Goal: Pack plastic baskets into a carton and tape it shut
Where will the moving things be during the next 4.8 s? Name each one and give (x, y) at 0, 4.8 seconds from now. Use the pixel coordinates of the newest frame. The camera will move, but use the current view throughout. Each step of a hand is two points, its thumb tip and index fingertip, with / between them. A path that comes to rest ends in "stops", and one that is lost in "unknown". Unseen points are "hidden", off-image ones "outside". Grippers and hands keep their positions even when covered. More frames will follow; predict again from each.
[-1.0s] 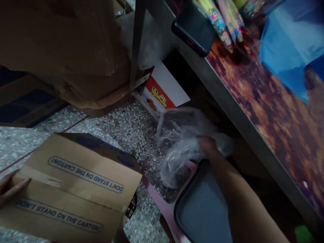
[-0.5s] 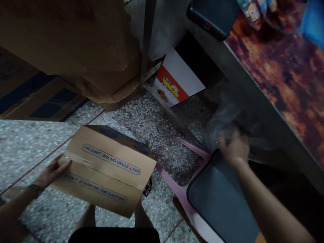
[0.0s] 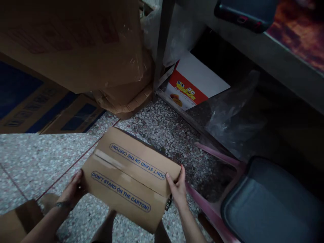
taped brown carton with blue print: (131, 177) (184, 134)

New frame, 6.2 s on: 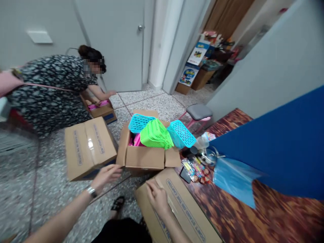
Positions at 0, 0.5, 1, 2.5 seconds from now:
blue plastic basket: (182, 134) (179, 129) (178, 131) (194, 123)
right hand: (152, 184)/(148, 179) (186, 133)/(187, 131) (182, 137)/(183, 135) (191, 135)/(191, 131)

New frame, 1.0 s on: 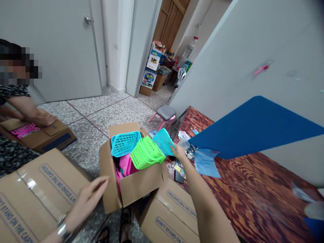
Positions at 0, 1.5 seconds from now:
blue plastic basket: (164, 142) (179, 133)
left hand: (109, 186)/(110, 181) (159, 130)/(160, 128)
right hand: (170, 147)/(169, 144) (180, 145)/(178, 140)

